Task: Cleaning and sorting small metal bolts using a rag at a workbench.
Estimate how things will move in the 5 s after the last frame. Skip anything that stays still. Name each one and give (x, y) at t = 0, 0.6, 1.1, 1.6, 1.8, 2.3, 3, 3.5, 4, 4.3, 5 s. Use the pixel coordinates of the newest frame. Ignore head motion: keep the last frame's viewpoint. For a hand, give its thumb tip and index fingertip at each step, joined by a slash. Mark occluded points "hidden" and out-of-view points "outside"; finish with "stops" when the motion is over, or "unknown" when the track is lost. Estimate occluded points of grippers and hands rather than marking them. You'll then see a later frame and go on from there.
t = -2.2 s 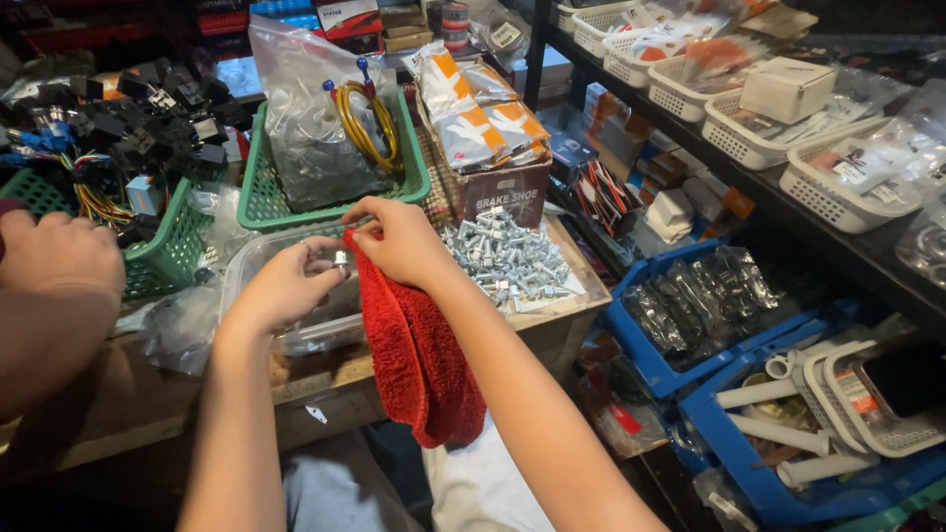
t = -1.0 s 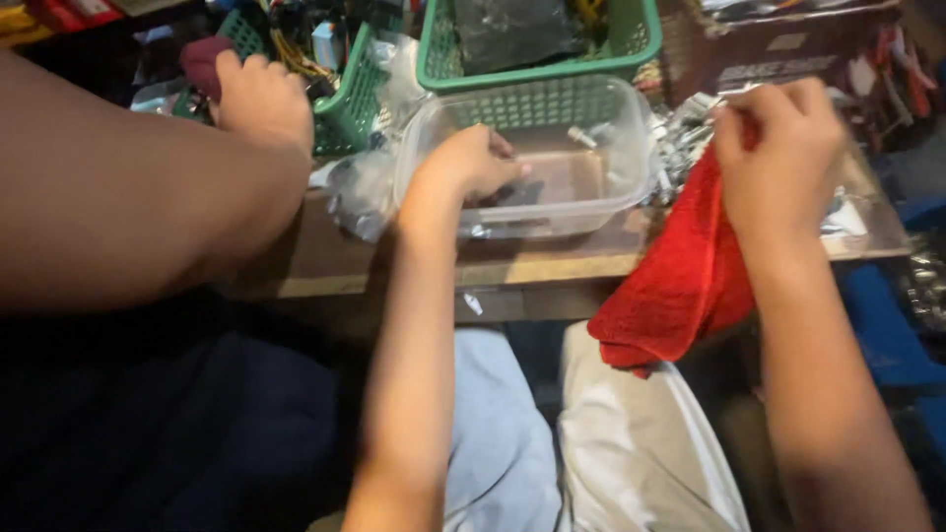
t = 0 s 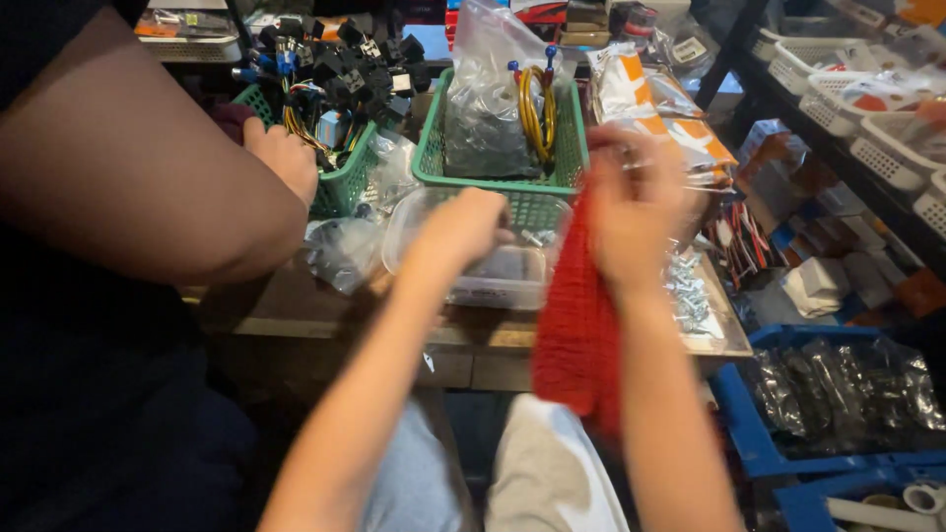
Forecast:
red terry rag: (579, 318) (554, 342) (544, 329) stops
small silver bolt: hidden hidden hidden (481, 231) (492, 216) (491, 213) (496, 211) (493, 210) (501, 212) (492, 217) (490, 217)
left hand: (503, 240)/(501, 241) (453, 272)/(456, 268) (498, 222)/(498, 198) (492, 217)/(485, 194) (492, 205)/(484, 199) (492, 213)/(492, 211) (497, 209)/(498, 211) (492, 194)/(497, 221) (494, 214)/(494, 209) (490, 196)/(494, 225) (491, 200)/(494, 216)
right hand: (597, 167)/(600, 153) (530, 224)/(531, 211) (510, 200)/(508, 187) (491, 227)/(489, 209) (495, 219)/(497, 203) (498, 214)/(499, 201) stops

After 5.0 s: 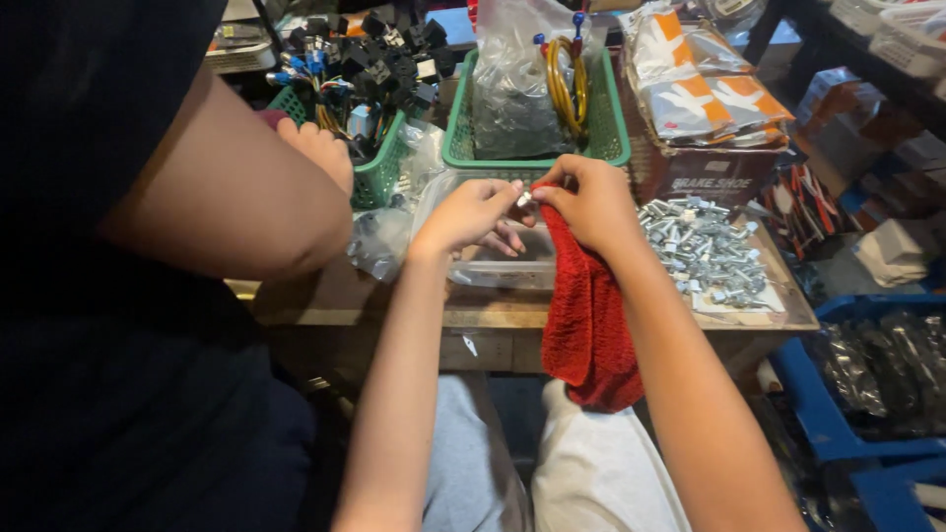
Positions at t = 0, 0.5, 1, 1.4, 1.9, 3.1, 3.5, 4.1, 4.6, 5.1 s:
red terry rag: (588, 318) (594, 312) (589, 318) (593, 319) (595, 318) (607, 324) (606, 319) (607, 324) (607, 327) (603, 317)
small silver bolt: (523, 198) (536, 199) (539, 193) (533, 198) (542, 190) (541, 193) (537, 198) (536, 197) (533, 207) (527, 186)
left hand: (523, 180)/(528, 198) (528, 179)/(529, 197) (540, 190)/(542, 216) (537, 184)/(530, 219) (538, 182)/(539, 204) (540, 196)/(532, 230) (537, 198)/(527, 232) (539, 193)/(533, 230) (540, 198)/(532, 234) (520, 178)/(520, 207)
right hand: (537, 194)/(539, 184) (542, 194)/(544, 183) (541, 195)/(545, 184) (540, 194)/(546, 185) (545, 191)/(549, 182) (544, 200)/(545, 189) (543, 200)/(545, 187) (539, 198)/(537, 191) (539, 210)/(537, 213) (560, 170)/(555, 172)

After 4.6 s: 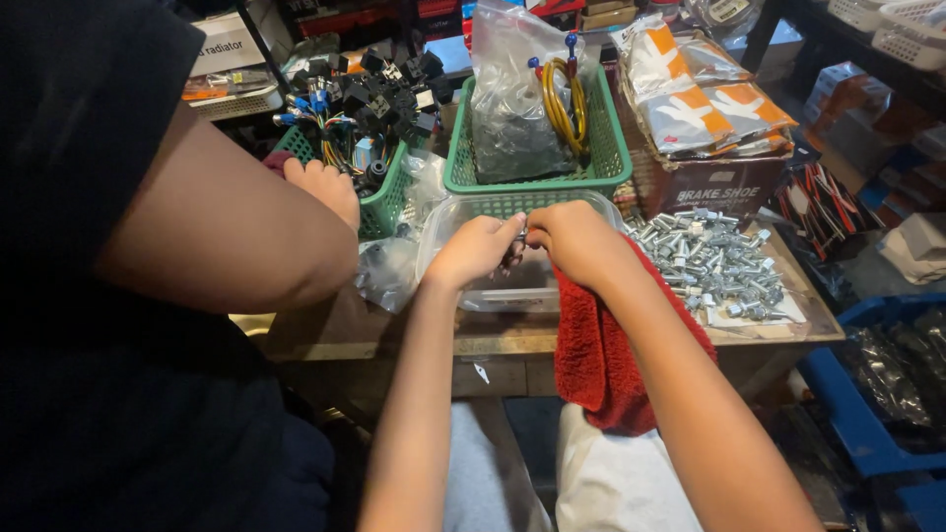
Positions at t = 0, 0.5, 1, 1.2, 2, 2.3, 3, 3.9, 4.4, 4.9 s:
red terry rag: (606, 347) (600, 338) (602, 342) (604, 339) (597, 336) (596, 335) (596, 337) (597, 331) stops
small silver bolt: (523, 233) (516, 213) (523, 219) (519, 228) (507, 207) (507, 207) (522, 218) (532, 219) (527, 211) (522, 203)
left hand: (529, 224)/(525, 259) (508, 206)/(511, 234) (519, 213)/(520, 249) (518, 212)/(517, 251) (492, 199)/(504, 232) (495, 200)/(505, 233) (513, 203)/(515, 243) (525, 207)/(509, 245) (517, 197)/(508, 239) (518, 197)/(519, 234)
right hand: (530, 235)/(528, 239) (546, 196)/(542, 198) (533, 213)/(531, 202) (529, 229)/(528, 221) (531, 212)/(520, 202) (530, 211)/(518, 204) (532, 220)/(537, 207) (538, 224)/(546, 215) (539, 196)/(571, 169) (544, 203)/(530, 179)

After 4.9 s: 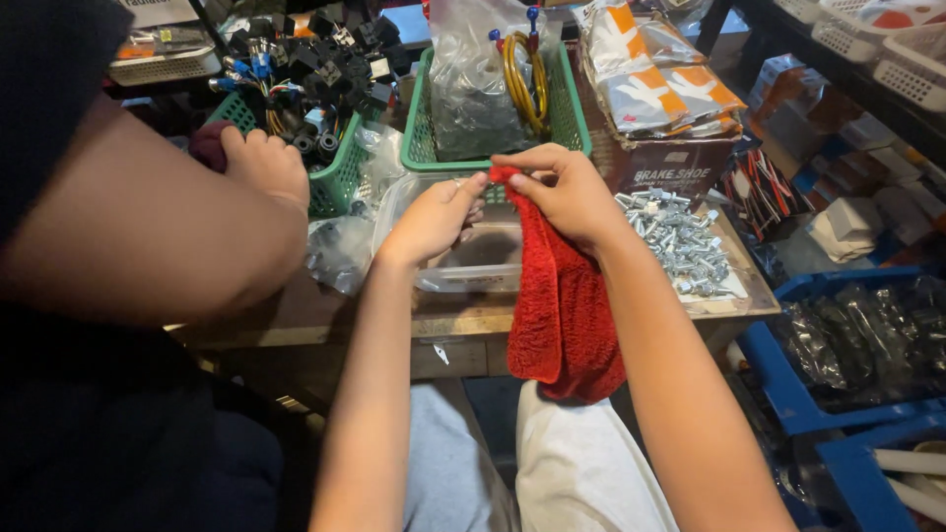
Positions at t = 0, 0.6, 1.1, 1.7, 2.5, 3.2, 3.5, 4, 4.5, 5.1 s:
left hand: (482, 173)/(483, 211) (497, 189)/(490, 221) (499, 189)/(492, 221) (483, 180)/(485, 210) (492, 184)/(488, 216) (492, 190)/(485, 224) (489, 187)/(484, 220) (482, 186)/(479, 212) (479, 190)/(480, 199) (484, 181)/(477, 210)
right hand: (509, 180)/(495, 154) (511, 179)/(512, 187) (515, 173)/(514, 184) (509, 170)/(496, 155) (500, 178)/(494, 177) (508, 180)/(510, 187) (503, 173)/(502, 181) (516, 154)/(506, 148) (531, 147)/(517, 148) (514, 159)/(506, 156)

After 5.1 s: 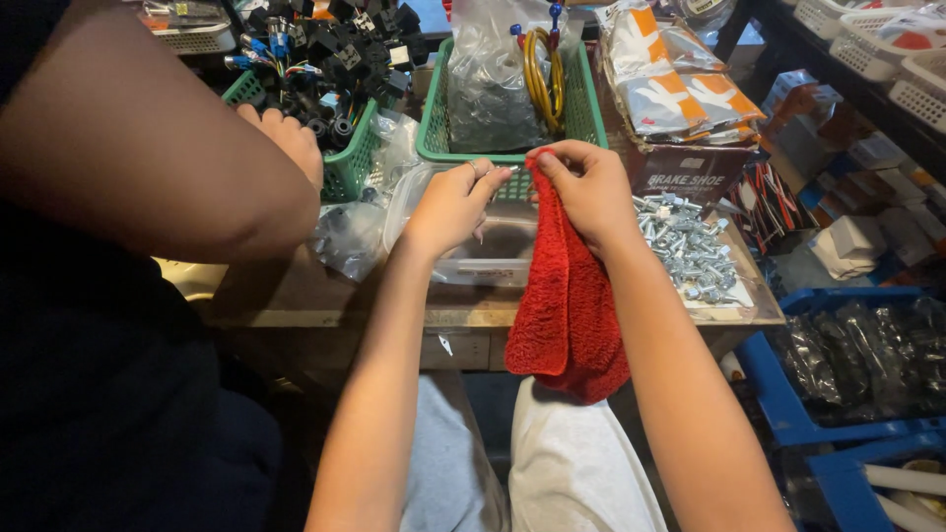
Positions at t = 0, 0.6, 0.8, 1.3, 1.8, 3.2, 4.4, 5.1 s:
small silver bolt: (508, 170) (511, 173) (512, 172) (514, 179) (516, 177) (508, 177) (509, 185) (505, 193)
left hand: (506, 172)/(496, 202) (504, 171)/(491, 209) (504, 170)/(489, 208) (508, 178)/(490, 216) (506, 179)/(495, 217) (511, 197)/(512, 178) (515, 201)/(515, 141) (509, 207)/(520, 155)
right hand: (538, 153)/(531, 149) (524, 166)/(524, 156) (522, 170)/(526, 158) (522, 178)/(524, 177) (524, 178)/(525, 173) (525, 155)/(528, 152) (519, 180)/(505, 162) (510, 185)/(516, 191)

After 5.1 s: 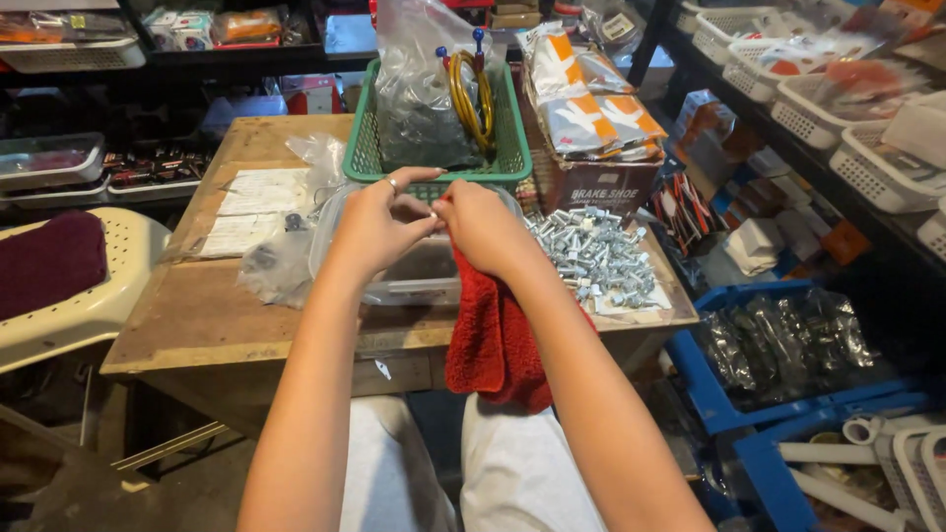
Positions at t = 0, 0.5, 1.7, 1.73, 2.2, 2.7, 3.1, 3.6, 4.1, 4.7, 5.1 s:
left hand: (437, 229)/(446, 177) (440, 230)/(441, 178) (440, 216)/(441, 206) (439, 214)/(440, 205) (440, 226)/(438, 218) (440, 225)/(440, 219) (438, 221)/(443, 218) (434, 214)/(442, 222) (432, 203)/(436, 235) (427, 203)/(428, 239) (426, 202)/(425, 239)
right hand: (439, 206)/(446, 211) (441, 204)/(450, 222) (443, 202)/(444, 192) (444, 200)/(445, 191) (460, 186)/(452, 179) (442, 197)/(432, 182) (439, 206)/(433, 191) (439, 203)/(433, 198) (464, 182)/(451, 191) (449, 189)/(451, 203) (433, 189)/(433, 201)

